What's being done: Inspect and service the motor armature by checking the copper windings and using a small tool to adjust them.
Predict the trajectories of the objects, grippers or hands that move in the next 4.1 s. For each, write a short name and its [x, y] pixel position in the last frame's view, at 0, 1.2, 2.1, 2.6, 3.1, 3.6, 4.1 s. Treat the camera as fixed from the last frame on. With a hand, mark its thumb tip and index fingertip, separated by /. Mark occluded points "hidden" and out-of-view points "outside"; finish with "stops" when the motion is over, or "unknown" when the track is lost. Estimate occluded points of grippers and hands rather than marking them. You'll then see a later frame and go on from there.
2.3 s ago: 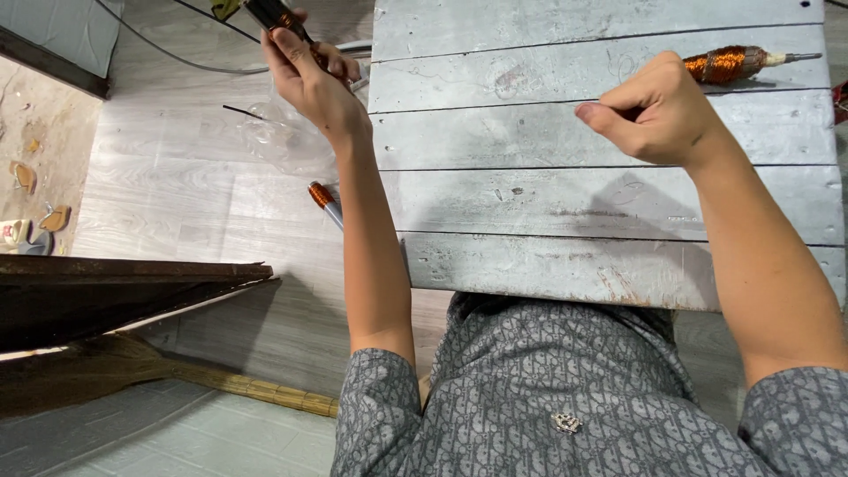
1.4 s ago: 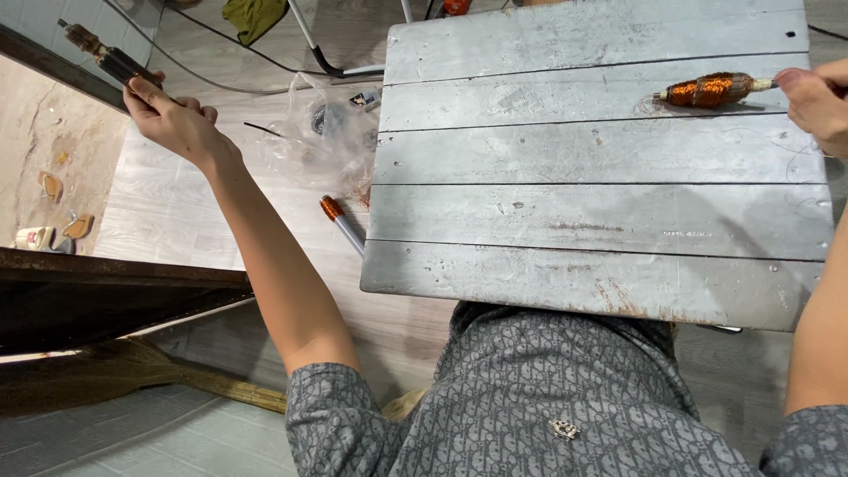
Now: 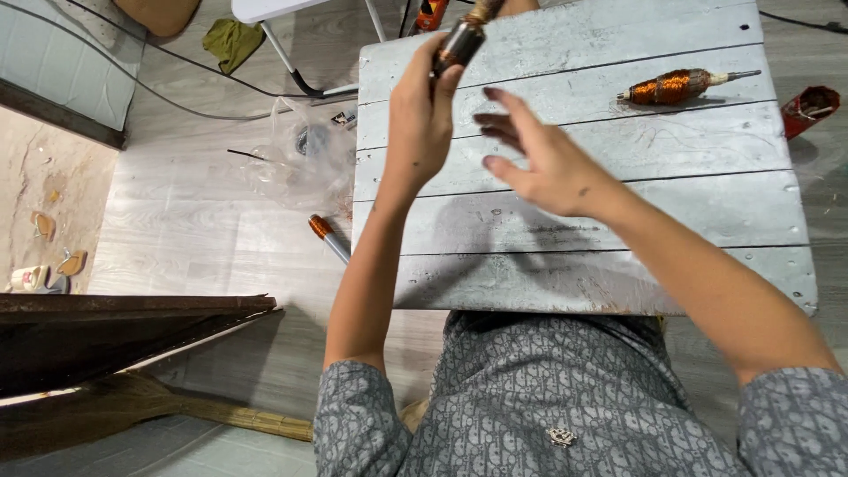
motor armature with dark steel core: [461, 44] [499, 83] [547, 177] [513, 127] [524, 190] [505, 122] [521, 170]
left hand: [452, 66]/[450, 40] [485, 89]/[504, 94] [536, 180]/[526, 170] [501, 140]/[502, 126] [510, 189]/[515, 182] [491, 132]/[495, 131] [507, 169]/[503, 162]
right hand: [490, 154]/[493, 83] [539, 128]/[534, 154] [544, 138]/[563, 157] [514, 165]/[529, 189] [538, 139]/[534, 158] [520, 167]/[516, 183] [531, 139]/[522, 150]

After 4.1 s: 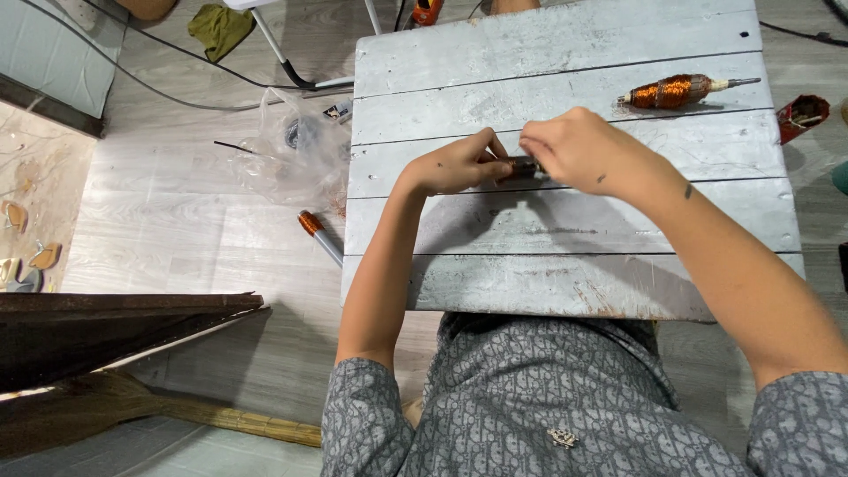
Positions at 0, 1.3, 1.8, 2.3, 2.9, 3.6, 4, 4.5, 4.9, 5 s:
motor armature with dark steel core: [522, 168] [514, 121] [524, 133] [513, 167] [524, 141] [519, 201] [505, 136] [518, 141] [514, 196] [512, 190]
left hand: [508, 167]/[503, 160] [496, 130]/[502, 125] [511, 145]/[504, 139] [501, 165]/[507, 155] [512, 153]/[505, 141] [503, 197]/[504, 187] [492, 147]/[492, 130] [498, 146]/[509, 140] [501, 197]/[499, 185] [502, 196]/[497, 178]
right hand: [533, 137]/[523, 148] [525, 145]/[527, 164] [529, 153]/[520, 151] [538, 144]/[524, 143] [530, 156]/[529, 159] [535, 142]/[536, 159] [525, 164]/[512, 171] [523, 159]/[510, 165] [530, 161]/[514, 150] [527, 170]/[511, 157]

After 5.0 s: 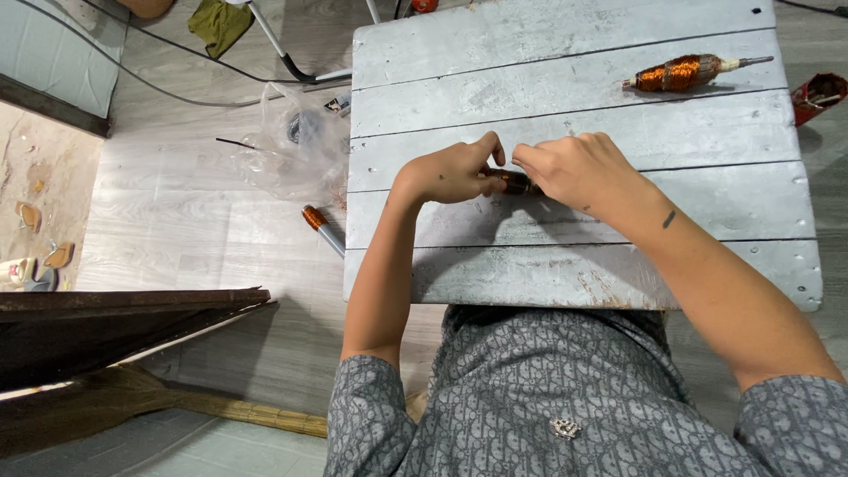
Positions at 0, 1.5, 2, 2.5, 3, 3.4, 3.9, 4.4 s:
motor armature with dark steel core: [513, 183] [515, 121] [531, 184] [501, 88] [521, 162] [510, 88] [528, 170] [519, 102]
left hand: [502, 189]/[498, 170] [500, 130]/[496, 118] [513, 180]/[515, 175] [486, 100]/[476, 99] [508, 167]/[505, 156] [495, 104]/[488, 91] [514, 170]/[508, 155] [500, 118]/[492, 104]
right hand: [528, 161]/[512, 149] [526, 148]/[531, 164] [537, 131]/[529, 132] [518, 142]/[518, 161] [532, 136]/[527, 134] [525, 132]/[528, 151] [539, 131]/[538, 138] [532, 134]/[520, 142]

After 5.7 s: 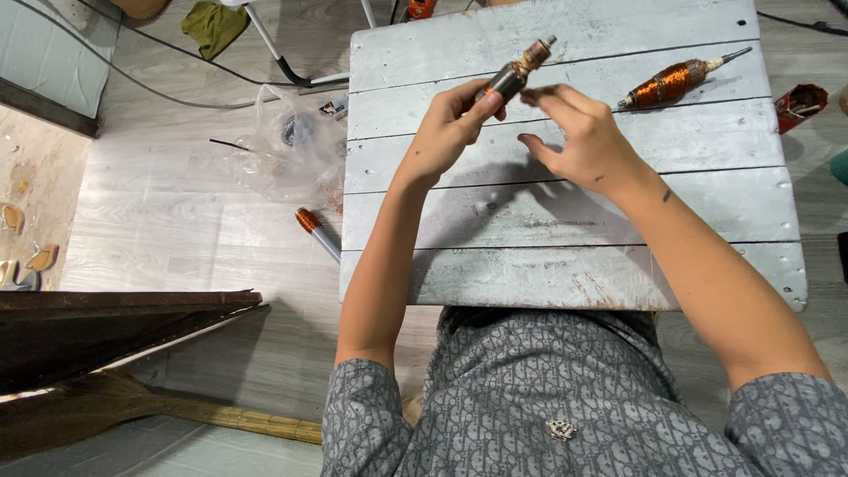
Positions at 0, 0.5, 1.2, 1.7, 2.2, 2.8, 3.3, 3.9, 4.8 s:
motor armature with dark steel core: [506, 83] [422, 39] [251, 70] [186, 87] [190, 54] [494, 52] [522, 191] [504, 115] [498, 204]
left hand: [497, 94]/[507, 105] [417, 55]/[435, 61] [252, 80]/[276, 82] [188, 96]/[213, 102] [197, 66]/[221, 78] [487, 71]/[494, 47] [508, 195]/[511, 153] [495, 143]/[490, 106] [488, 208]/[489, 182]
right hand: [521, 137]/[520, 99] [532, 113]/[529, 98] [598, 65]/[589, 78] [596, 71]/[588, 84] [583, 97]/[573, 104] [496, 116]/[494, 99] [537, 132]/[530, 133] [516, 146]/[509, 157] [518, 131]/[523, 149]

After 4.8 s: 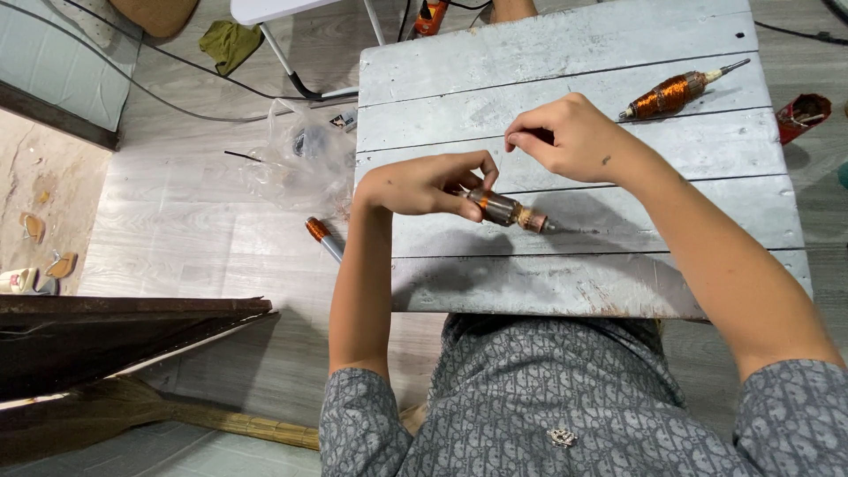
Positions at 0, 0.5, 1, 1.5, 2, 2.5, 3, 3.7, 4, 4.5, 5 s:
motor armature with dark steel core: [498, 208] [485, 111] [474, 107] [488, 132] [499, 137] [502, 142] [499, 156] [455, 91] [463, 94] [494, 110] [494, 108]
left hand: [488, 211]/[489, 186] [484, 125]/[487, 126] [476, 119]/[490, 120] [493, 148]/[507, 124] [504, 155]/[515, 126] [509, 159]/[508, 123] [513, 179]/[516, 137] [457, 104]/[465, 112] [468, 110]/[472, 105] [493, 122]/[495, 113] [493, 116]/[498, 134]
right hand: [517, 138]/[522, 155] [502, 145]/[493, 158] [531, 150]/[520, 142] [546, 162]/[549, 170] [545, 158]/[547, 163] [553, 147]/[555, 153] [558, 134]/[554, 141] [547, 151]/[583, 177] [524, 157]/[529, 134] [510, 137]/[507, 153] [518, 133]/[512, 154]

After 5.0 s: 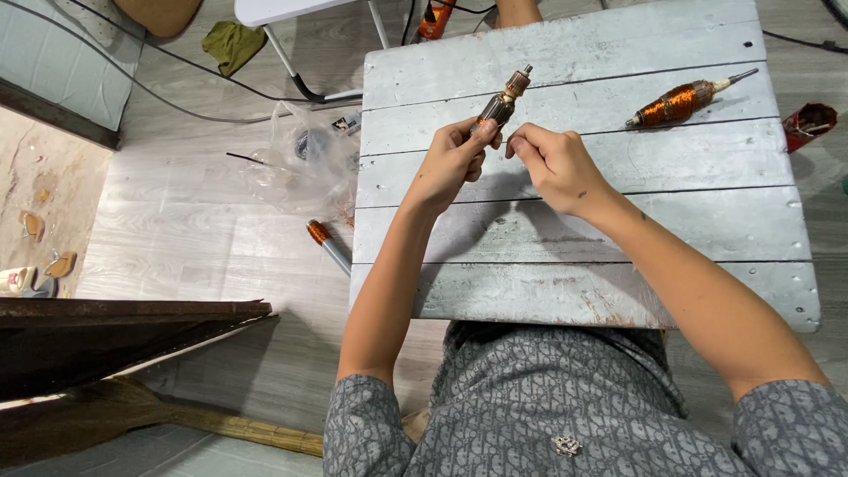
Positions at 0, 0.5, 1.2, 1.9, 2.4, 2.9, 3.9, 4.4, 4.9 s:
motor armature with dark steel core: [497, 111] [505, 129] [505, 142] [501, 132] [522, 166] [494, 120] [497, 177] [486, 119] [529, 210]
left hand: [496, 119]/[501, 137] [486, 149]/[491, 130] [497, 151]/[487, 144] [484, 146]/[487, 132] [508, 173]/[506, 163] [478, 136]/[480, 122] [477, 182]/[485, 170] [477, 135]/[471, 124] [504, 210]/[512, 201]
right hand: [520, 137]/[514, 157] [521, 145]/[529, 173] [520, 161]/[522, 173] [515, 146]/[514, 164] [528, 143]/[523, 146] [513, 149]/[513, 161] [526, 160]/[506, 161] [516, 170]/[523, 186] [531, 150]/[534, 167]

